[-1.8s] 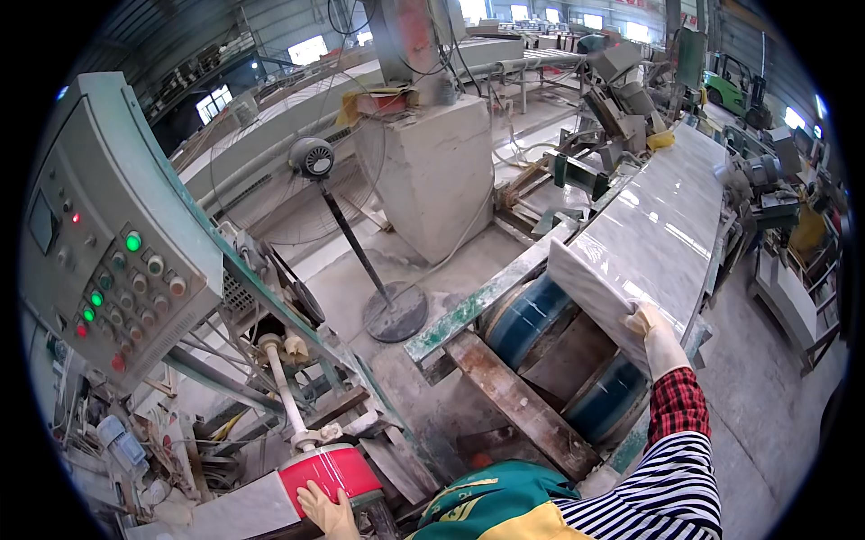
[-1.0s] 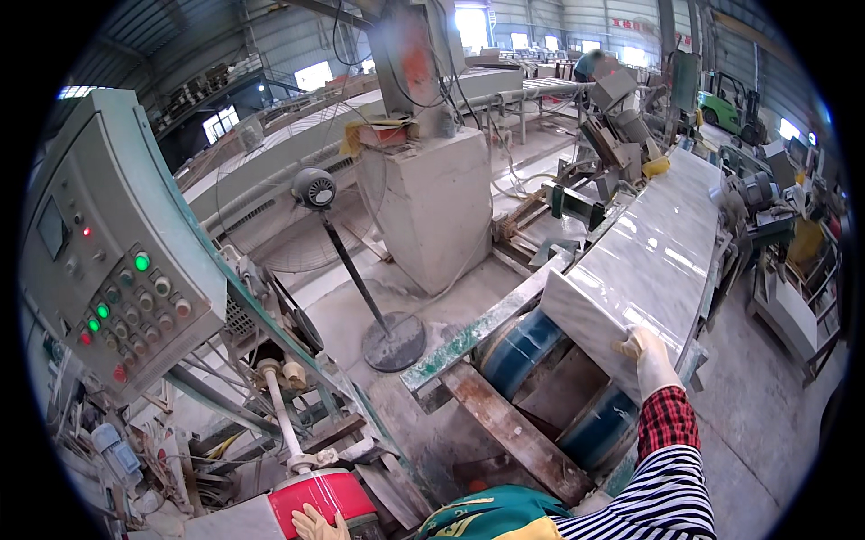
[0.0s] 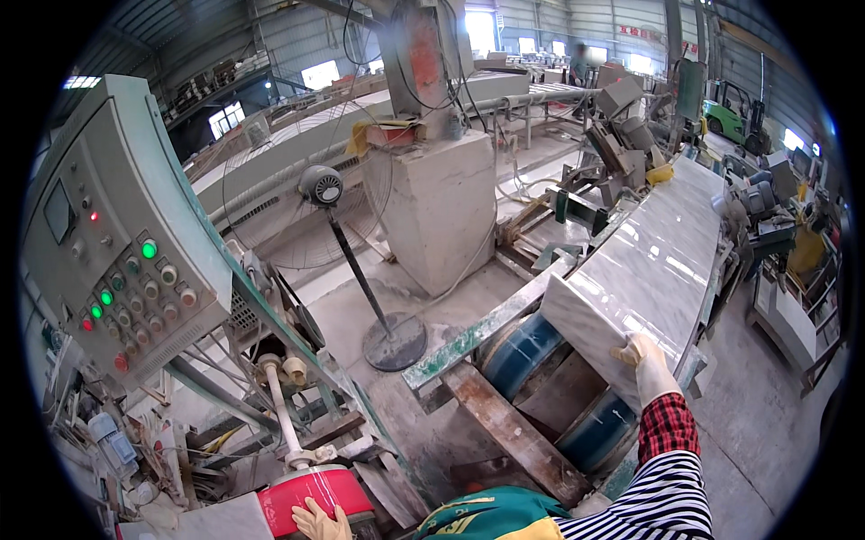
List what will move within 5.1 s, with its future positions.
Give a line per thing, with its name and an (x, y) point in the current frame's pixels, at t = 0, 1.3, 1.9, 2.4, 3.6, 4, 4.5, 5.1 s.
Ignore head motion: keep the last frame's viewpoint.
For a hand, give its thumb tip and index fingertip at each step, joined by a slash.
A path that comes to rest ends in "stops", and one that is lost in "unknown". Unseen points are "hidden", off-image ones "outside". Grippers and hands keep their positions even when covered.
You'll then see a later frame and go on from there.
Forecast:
white-grey marble tile: (591, 335) (586, 339) (586, 340) (586, 342) (578, 355) (509, 394) (321, 504) (287, 510)
left hand: (340, 506)/(307, 500) (346, 506)/(309, 493) (340, 505)/(307, 493) (333, 511)/(299, 497) (337, 514)/(302, 500) (358, 493)/(349, 477) (351, 509)/(365, 497) (282, 530)/(290, 513)
right hand: (612, 354)/(627, 343) (608, 358)/(621, 350) (606, 360)/(620, 351) (606, 362)/(619, 352) (604, 372)/(610, 364) (557, 407)/(557, 400) (393, 499)/(364, 484) (372, 444)/(381, 451)

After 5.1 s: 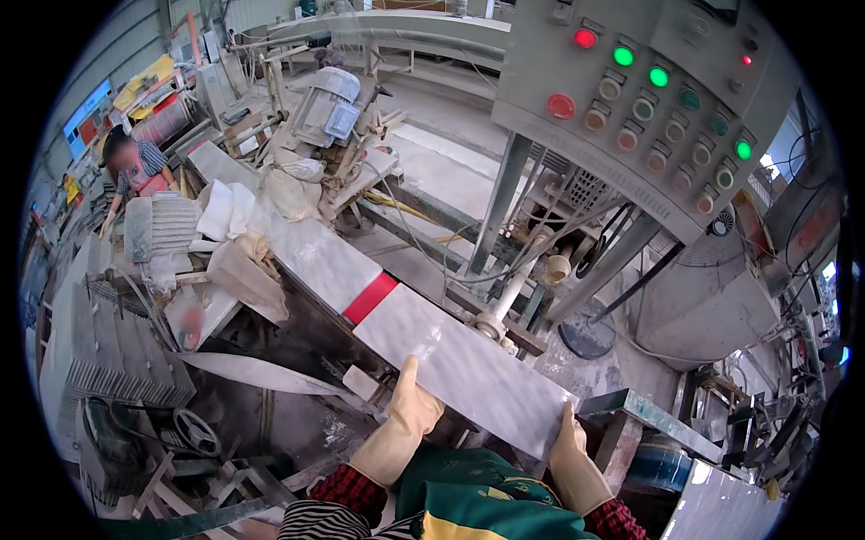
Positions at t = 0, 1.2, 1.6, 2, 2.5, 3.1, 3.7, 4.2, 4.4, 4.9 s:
white-grey marble tile: (462, 367) (432, 339) (427, 341) (416, 331) (414, 326) (415, 313) (405, 313) stops
white-grey marble tile: (703, 508) (703, 508) (703, 508) (703, 508) (703, 508) (703, 508) (703, 508) (667, 515) (675, 513) (683, 509)
left hand: (414, 360)/(440, 358) (375, 317)/(368, 291) (339, 351)/(327, 328) (345, 363)/(332, 340) (431, 377)/(427, 350) (491, 379)/(499, 348) (439, 377)/(445, 349) (476, 419)/(474, 386) (483, 413)/(494, 386) (480, 409)/(487, 380)
right hand: (569, 403)/(554, 408) (522, 414)/(521, 420) (515, 412)/(517, 419) (501, 405)/(504, 411) (487, 405)/(500, 405) (563, 443)/(562, 434) (649, 505)/(674, 494) (651, 529)/(665, 523) (662, 524)/(668, 519) (673, 532)/(681, 527)

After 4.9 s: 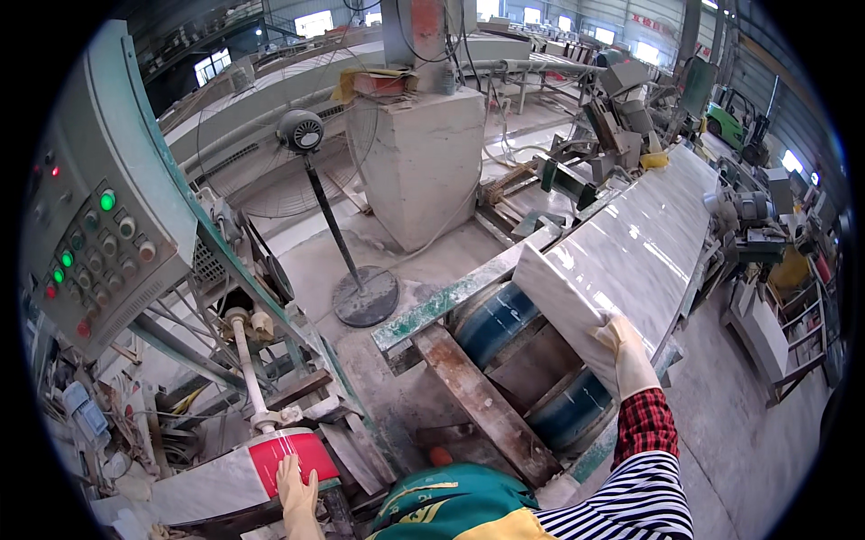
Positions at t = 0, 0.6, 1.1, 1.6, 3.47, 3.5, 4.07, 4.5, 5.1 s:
left hand: (315, 474)/(295, 455) (324, 477)/(295, 456) (318, 475)/(289, 454) (312, 474)/(283, 457) (308, 470)/(278, 460) (307, 471)/(277, 460) (303, 472)/(272, 464) (297, 475)/(265, 464) (304, 476)/(269, 469)
right hand: (590, 330)/(595, 315) (579, 334)/(584, 324) (572, 340)/(577, 330) (572, 340)/(576, 330) (570, 347)/(576, 334) stops

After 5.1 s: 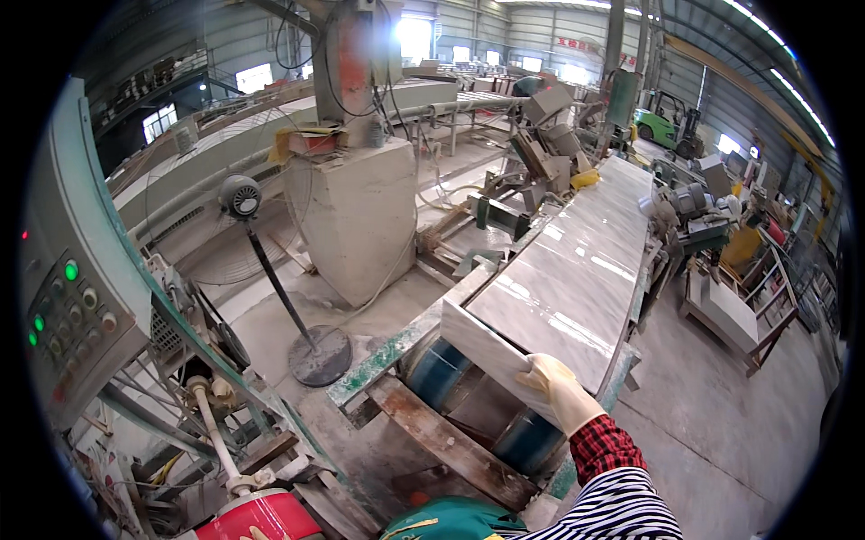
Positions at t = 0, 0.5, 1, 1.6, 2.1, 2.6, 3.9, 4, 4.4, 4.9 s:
white-grey marble tile: (495, 358) (487, 364) (346, 463) outside outside outside outside outside outside outside
left hand: (286, 534)/(251, 530) outside/(261, 536) (382, 493)/(370, 477) outside/(280, 535) outside/(245, 537) outside/(292, 539) outside/(256, 529) (269, 537)/(255, 521) (290, 537)/(279, 526) (283, 525)/(248, 513)
right hand: (521, 379)/(526, 367) (517, 382)/(524, 371) (440, 449)/(443, 438) (332, 457)/(326, 435) (305, 466)/(314, 469) (290, 473)/(303, 475) (302, 502)/(307, 486) (303, 495)/(307, 479) (416, 439)/(419, 418) (525, 407)/(539, 384)

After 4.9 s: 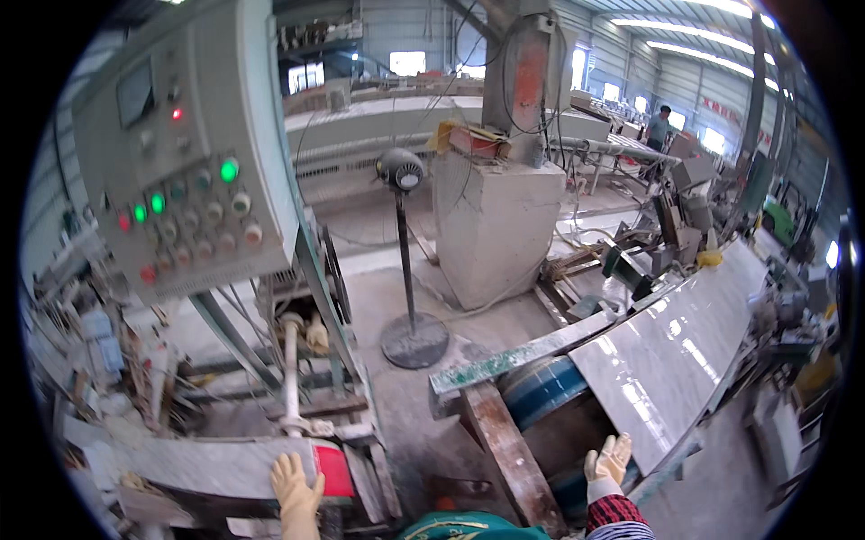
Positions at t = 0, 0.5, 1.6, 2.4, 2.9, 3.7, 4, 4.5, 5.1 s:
left hand: (321, 479)/(292, 456) (312, 476)/(288, 457) (312, 467)/(289, 448) (329, 479)/(303, 456) (312, 476)/(282, 458) (304, 473)/(273, 452) (308, 473)/(278, 453) (323, 469)/(293, 448) (322, 463)/(292, 442)
right hand: (594, 453)/(614, 436) (589, 454)/(605, 440) (578, 457)/(597, 443) (574, 460)/(591, 446) (575, 462)/(592, 449) (573, 465)/(588, 450) (570, 466)/(585, 451) stops

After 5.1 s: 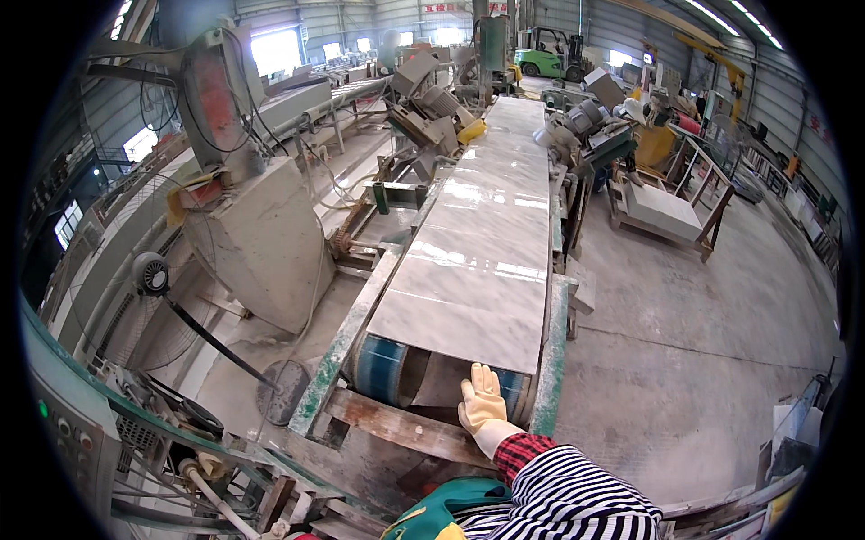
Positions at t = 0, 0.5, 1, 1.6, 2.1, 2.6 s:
white-grey marble tile: (457, 331) (457, 331) (457, 331) (457, 331) (457, 331) (437, 343)

